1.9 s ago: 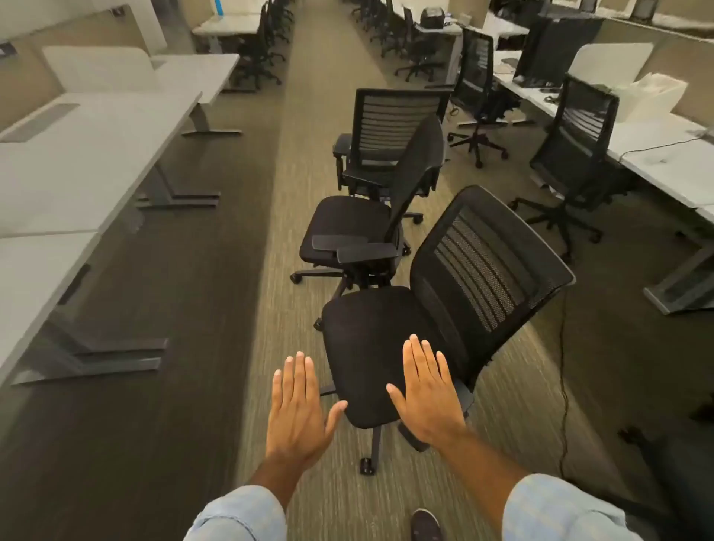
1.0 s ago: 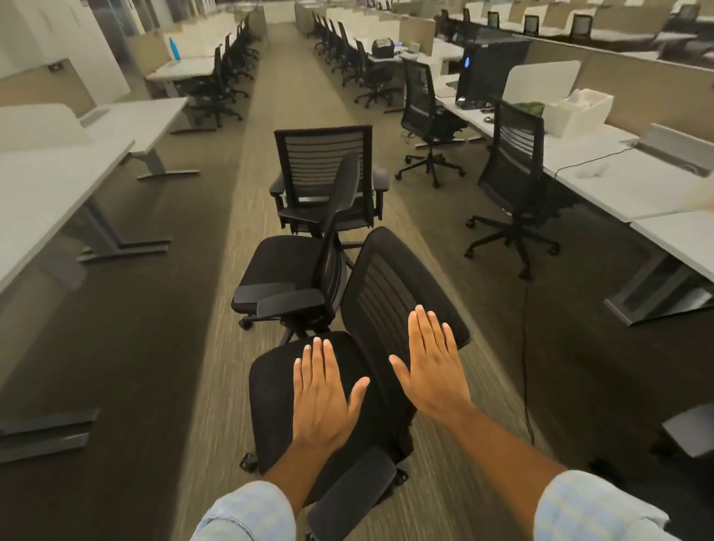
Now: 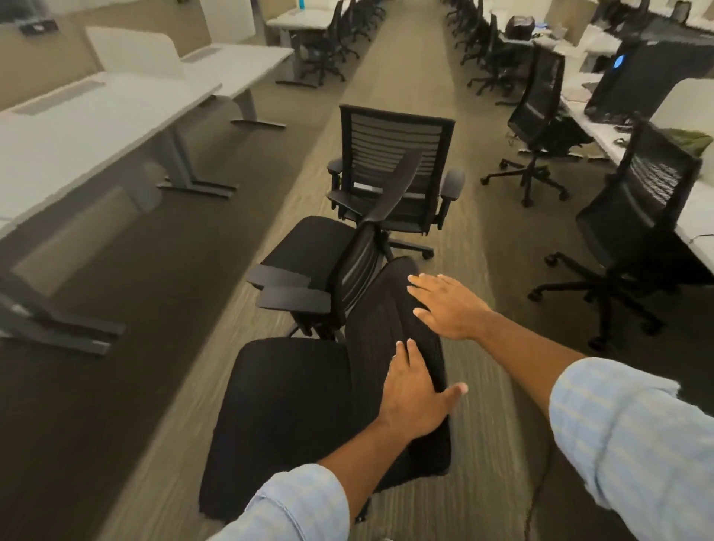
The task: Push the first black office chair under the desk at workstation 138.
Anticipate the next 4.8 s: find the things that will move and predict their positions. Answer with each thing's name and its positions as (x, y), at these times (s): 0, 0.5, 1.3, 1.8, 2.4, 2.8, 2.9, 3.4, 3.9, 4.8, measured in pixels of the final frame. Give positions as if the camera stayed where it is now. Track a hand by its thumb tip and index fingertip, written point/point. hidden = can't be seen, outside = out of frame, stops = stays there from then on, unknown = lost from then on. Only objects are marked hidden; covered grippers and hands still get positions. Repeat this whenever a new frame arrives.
black mesh-back office chair: (346, 402) (334, 412) (261, 421) (190, 439) (97, 473) (14, 486) outside outside outside outside
left hand: (461, 385)/(407, 338) (435, 419)/(395, 361) (297, 456)/(261, 426) (100, 506)/(91, 527) outside outside outside outside outside outside
right hand: (414, 307)/(409, 281) (395, 321)/(388, 303) (282, 381)/(298, 376) (141, 423)/(179, 414) outside outside outside outside outside outside

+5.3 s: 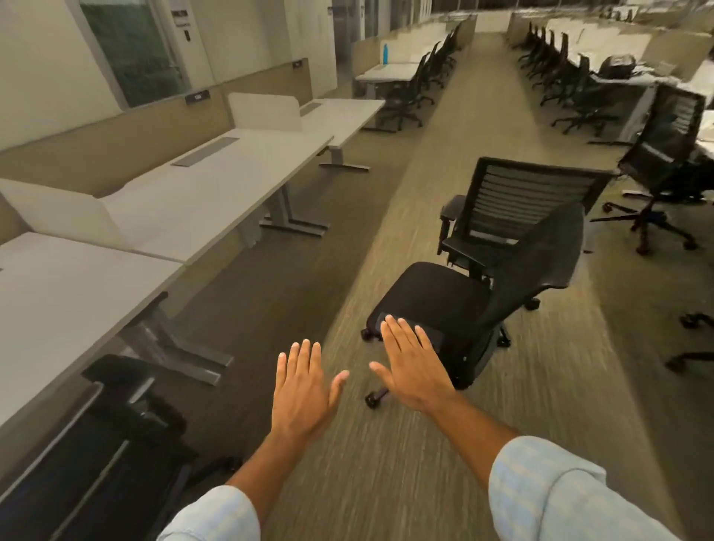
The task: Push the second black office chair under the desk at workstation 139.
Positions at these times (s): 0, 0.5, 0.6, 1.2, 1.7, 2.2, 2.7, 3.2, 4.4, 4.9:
black mesh-back office chair: (474, 312) (474, 312) (474, 312) (474, 312) (474, 312) (465, 306) (446, 296) (417, 283) (335, 234) (316, 216)
left hand: (344, 368)/(315, 342) (500, 293)/(460, 271) (524, 277)/(483, 256) (563, 225)/(532, 217) (580, 240)/(538, 232) (583, 254)/(547, 237) (558, 240)/(516, 237) (492, 224)/(461, 244) (352, 182)/(345, 202) (324, 169)/(320, 186)
right hand: (373, 361)/(385, 326) (514, 287)/(526, 256) (536, 273)/(547, 244) (573, 228)/(585, 207) (561, 221)/(556, 205) (554, 224)/(544, 230) (530, 218)/(523, 225) (478, 206)/(477, 216) (363, 172)/(369, 181) (333, 158)/(341, 167)

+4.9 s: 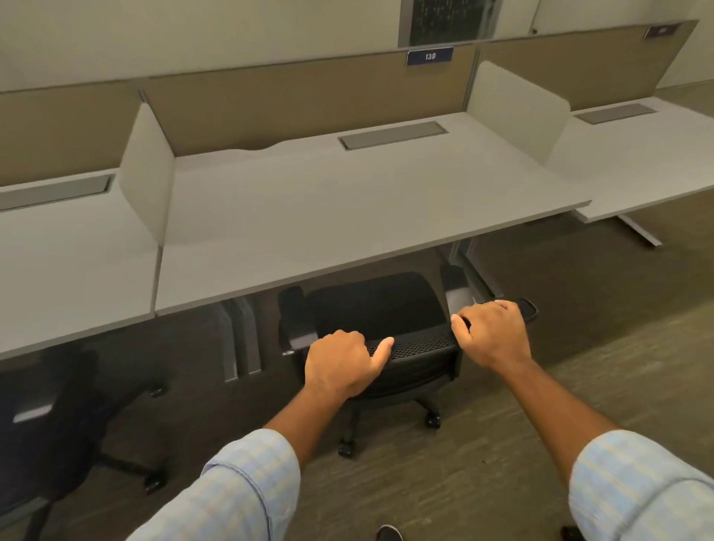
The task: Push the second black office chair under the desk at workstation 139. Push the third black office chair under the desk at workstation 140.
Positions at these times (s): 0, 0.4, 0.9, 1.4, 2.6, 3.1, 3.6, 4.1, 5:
black mesh-back office chair: (390, 346) (394, 320) (397, 311) (395, 309) (421, 298) stops
left hand: (391, 337)/(354, 366) (401, 297)/(369, 326) (402, 278)/(373, 304) (400, 278)/(374, 302) (468, 339)/(454, 293) (618, 538)/(606, 445) outside unknown
right hand: (458, 310)/(468, 330) (455, 273)/(465, 293) (453, 257)/(464, 277) (456, 257)/(463, 277) (514, 377)/(556, 352) outside unknown

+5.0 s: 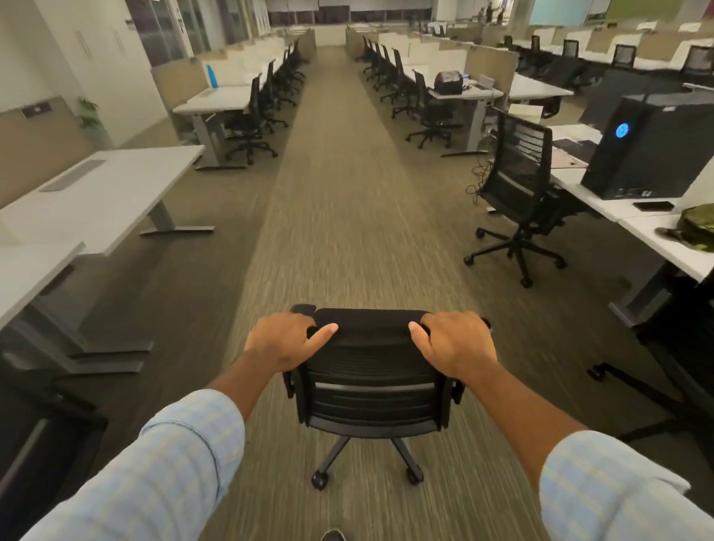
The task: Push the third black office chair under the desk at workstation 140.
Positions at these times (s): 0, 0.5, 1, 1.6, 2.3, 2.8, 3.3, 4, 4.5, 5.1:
black mesh-back office chair: (370, 374) (352, 319) (331, 280) (303, 244) (254, 228) (225, 224) (201, 223) (190, 224) (187, 222) (181, 227)
left hand: (333, 325)/(308, 338) (319, 262)/(297, 281) (298, 217)/(279, 236) (271, 181)/(257, 199) (227, 159)/(215, 177) (199, 153)/(186, 170) (179, 146)/(167, 162) (170, 138)/(162, 155) (167, 135)/(158, 151) (161, 133)/(154, 150)
right hand: (411, 319)/(433, 338) (380, 257)/(397, 276) (351, 212)/(363, 226) (312, 175)/(323, 183) (263, 153)/(272, 162) (231, 147)/(239, 156) (201, 139)/(208, 148) (180, 135)/(187, 142) (177, 132)/(185, 136) (169, 132)/(176, 140)

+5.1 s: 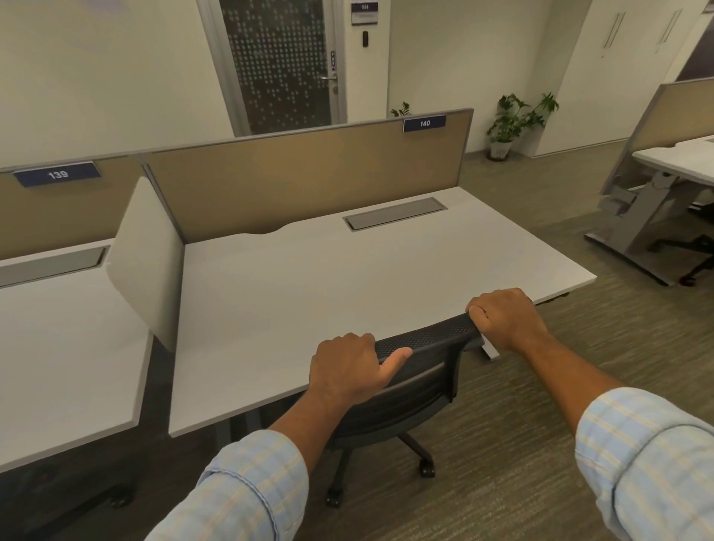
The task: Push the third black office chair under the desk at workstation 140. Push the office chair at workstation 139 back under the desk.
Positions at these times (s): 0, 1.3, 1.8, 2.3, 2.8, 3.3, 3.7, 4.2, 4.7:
black mesh-back office chair: (50, 502) (50, 502) (50, 502) (50, 502) (50, 502) (50, 502) (50, 502) outside outside
black mesh-back office chair: (396, 390) (361, 401) (425, 364) stops
left hand: (408, 349)/(363, 362) (343, 380)/(320, 349) (112, 505)/(94, 434) outside outside outside outside outside outside
right hand: (478, 307)/(481, 322) (375, 344)/(386, 329) (184, 463)/(217, 393) outside outside outside outside outside outside

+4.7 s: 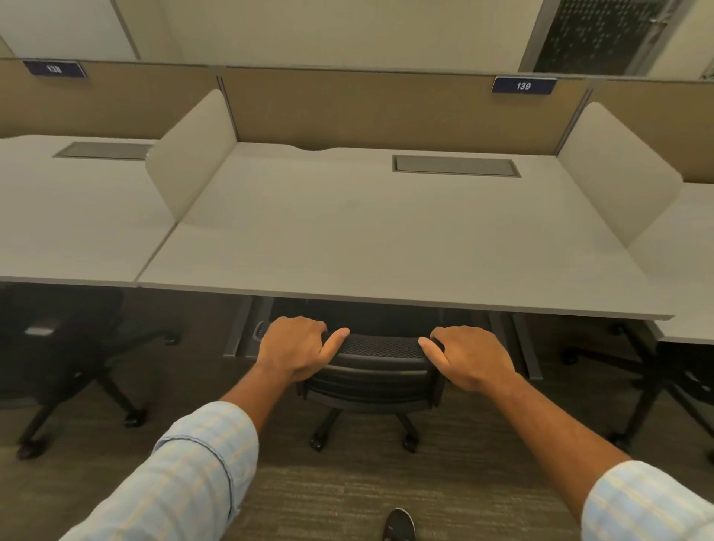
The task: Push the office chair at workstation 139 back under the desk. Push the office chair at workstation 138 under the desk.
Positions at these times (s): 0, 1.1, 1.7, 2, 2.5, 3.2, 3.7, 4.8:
black mesh-back office chair: (368, 366) (382, 343) (384, 338) stops
left hand: (347, 327)/(315, 350) (365, 290)/(336, 312) (363, 284)/(338, 306) (359, 284)/(339, 285) (362, 291)/(338, 267) (199, 377)/(184, 331) (3, 416)/(5, 373) outside
right hand: (421, 336)/(444, 356) (437, 294)/(456, 313) (437, 289)/(455, 310) (435, 290)/(442, 282) (427, 294)/(445, 266) (253, 353)/(282, 307) (77, 385)/(114, 332) outside

